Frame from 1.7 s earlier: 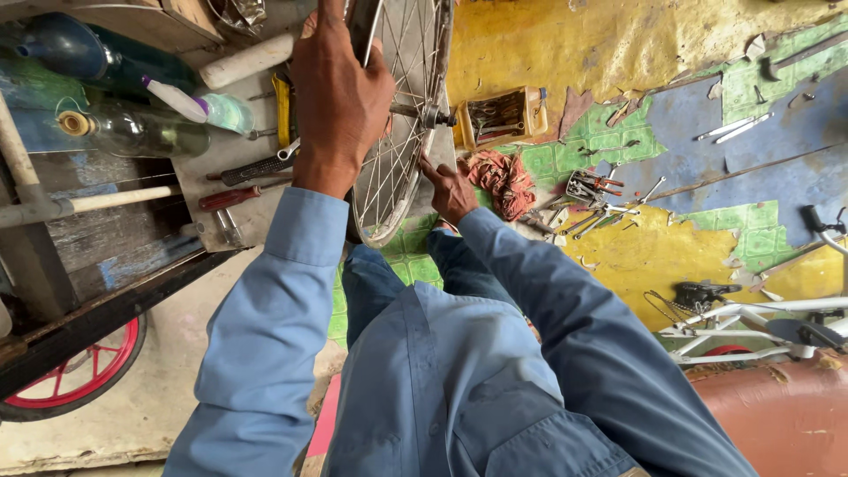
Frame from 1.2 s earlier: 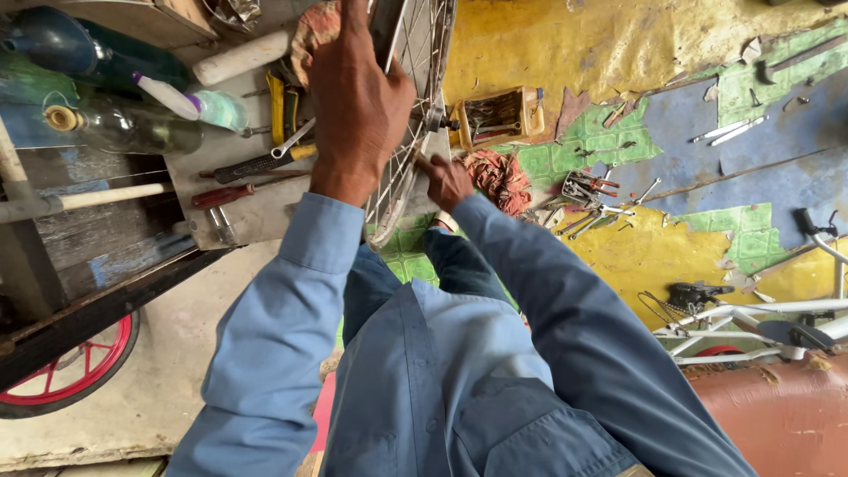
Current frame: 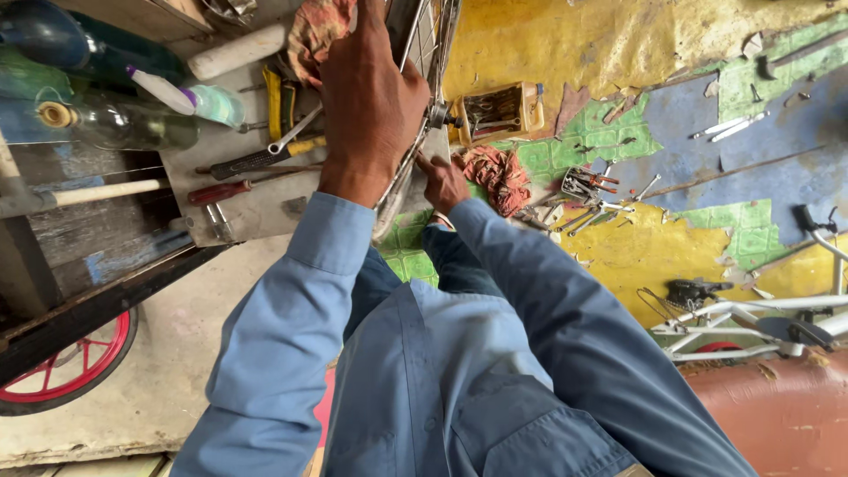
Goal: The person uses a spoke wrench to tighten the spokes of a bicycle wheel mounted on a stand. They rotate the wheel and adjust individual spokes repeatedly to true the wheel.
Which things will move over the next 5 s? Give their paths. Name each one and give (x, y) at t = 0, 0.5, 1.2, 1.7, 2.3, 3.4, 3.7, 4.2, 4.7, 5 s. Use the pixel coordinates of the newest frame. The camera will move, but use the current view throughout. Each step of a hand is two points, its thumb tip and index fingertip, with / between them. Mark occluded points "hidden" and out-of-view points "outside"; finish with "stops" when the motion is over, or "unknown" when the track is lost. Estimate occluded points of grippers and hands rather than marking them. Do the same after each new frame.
left hand: (409, 53)/outside (414, 53)/outside (418, 57)/outside (414, 51)/outside (414, 58)/outside (412, 73)/outside (422, 72)/outside (412, 73)/outside (381, 53)/outside (377, 57)/outside
right hand: (432, 164)/(407, 142) (430, 158)/(404, 145) (429, 161)/(406, 133) (430, 156)/(407, 141) (425, 151)/(406, 139) (415, 175)/(397, 161) (412, 174)/(398, 162) (414, 173)/(396, 154) (411, 164)/(400, 155) (419, 173)/(395, 150)

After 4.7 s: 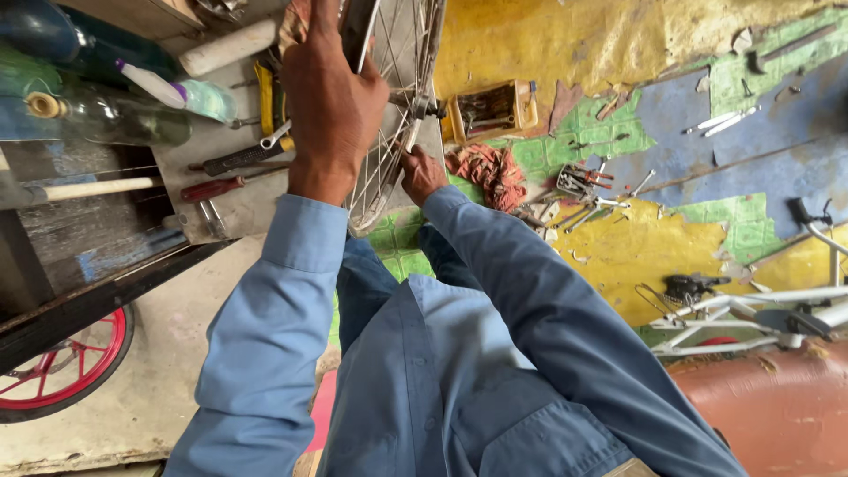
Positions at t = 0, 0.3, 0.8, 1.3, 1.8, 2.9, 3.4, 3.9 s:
left hand: (370, 41)/outside (365, 46)/outside (354, 34)/outside (387, 53)/outside (357, 34)/outside (344, 36)/outside (350, 42)/outside (390, 55)/outside
right hand: (405, 160)/(393, 151) (412, 169)/(388, 146) (413, 169)/(386, 139) (409, 162)/(393, 148) (420, 170)/(395, 150) (441, 161)/(418, 139) (431, 146)/(403, 124) (427, 130)/(409, 133)

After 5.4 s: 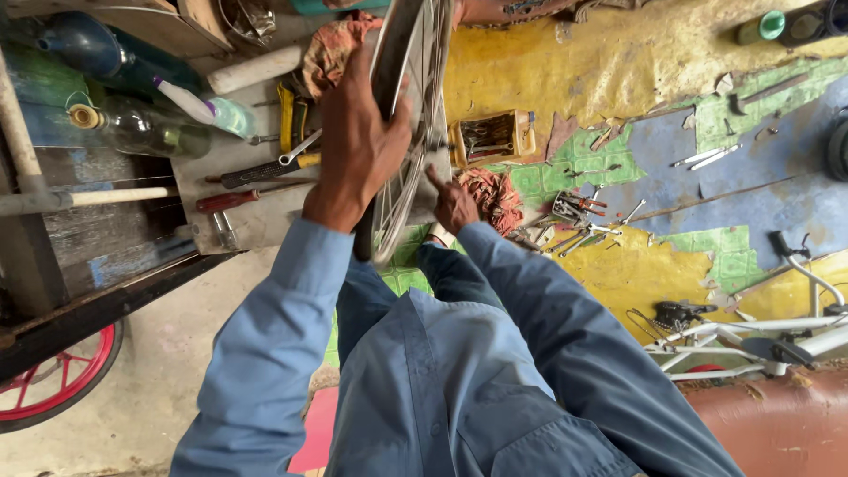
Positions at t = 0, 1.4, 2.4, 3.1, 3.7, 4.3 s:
spoked metal bicycle wheel: (408, 135) (427, 109) (423, 103) stops
left hand: (403, 87)/(383, 52) (433, 45)/(412, 17) (419, 42)/outside (426, 39)/(406, 20) (422, 34)/(397, 14) (416, 36)/(394, 18)
right hand: (440, 189)/(420, 159) (417, 171)/(400, 157) (418, 173)/(401, 157) (416, 175)/(401, 150) (417, 170)/(399, 156) (416, 176)/(401, 164)

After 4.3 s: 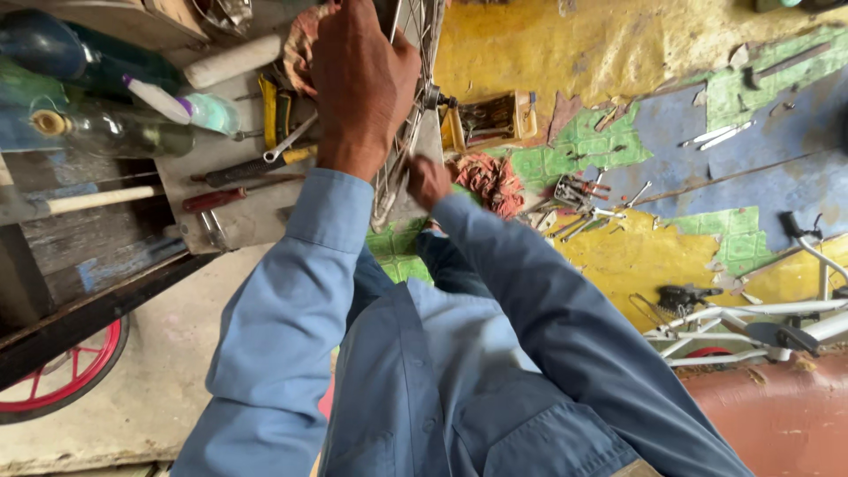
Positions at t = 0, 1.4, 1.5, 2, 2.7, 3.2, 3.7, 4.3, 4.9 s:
left hand: (397, 23)/(372, 5) (384, 30)/(368, 18) (367, 21)/(346, 15) (358, 30)/(337, 19) (371, 31)/(351, 22) (397, 43)/outside (414, 45)/outside (399, 38)/outside (375, 24)/outside
right hand: (409, 167)/(394, 155) (408, 163)/(395, 150) (416, 171)/(396, 154) (419, 169)/(396, 153) (410, 149)/(394, 139) (410, 149)/(399, 145) (409, 148)/(396, 143) (411, 159)/(395, 149) (421, 168)/(398, 153)

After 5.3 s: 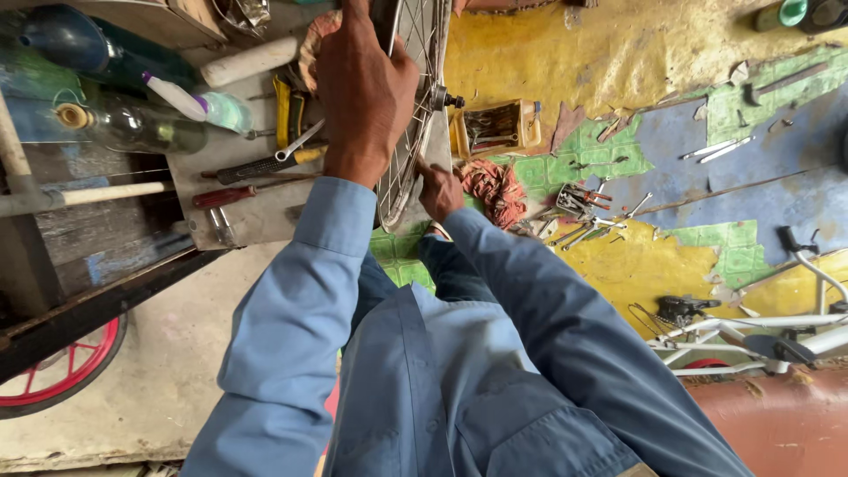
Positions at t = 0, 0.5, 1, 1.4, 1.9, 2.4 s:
left hand: (394, 36)/outside (405, 38)/(381, 1) (397, 33)/(373, 4) (403, 43)/(375, 2) (371, 37)/(357, 3) (386, 64)/(344, 18)

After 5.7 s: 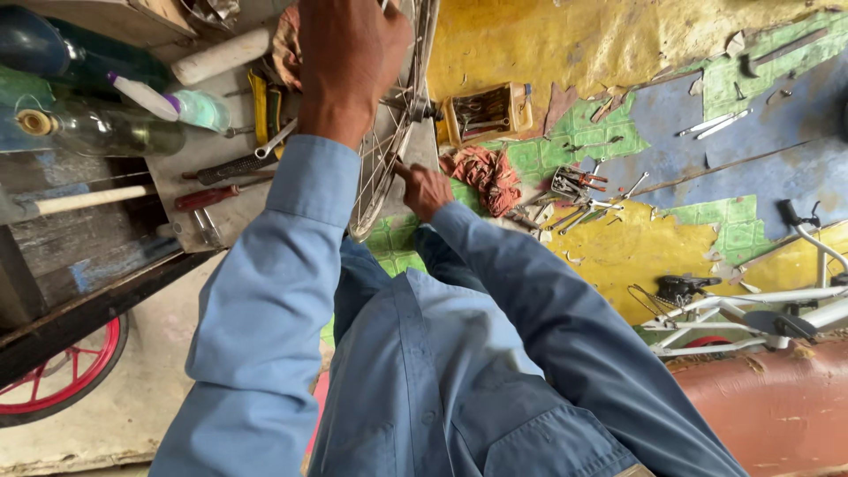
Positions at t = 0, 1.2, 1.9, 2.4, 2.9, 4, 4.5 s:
left hand: (388, 3)/outside (363, 2)/outside (367, 2)/(356, 7) (383, 16)/outside (387, 12)/outside (363, 11)/(354, 19) unknown

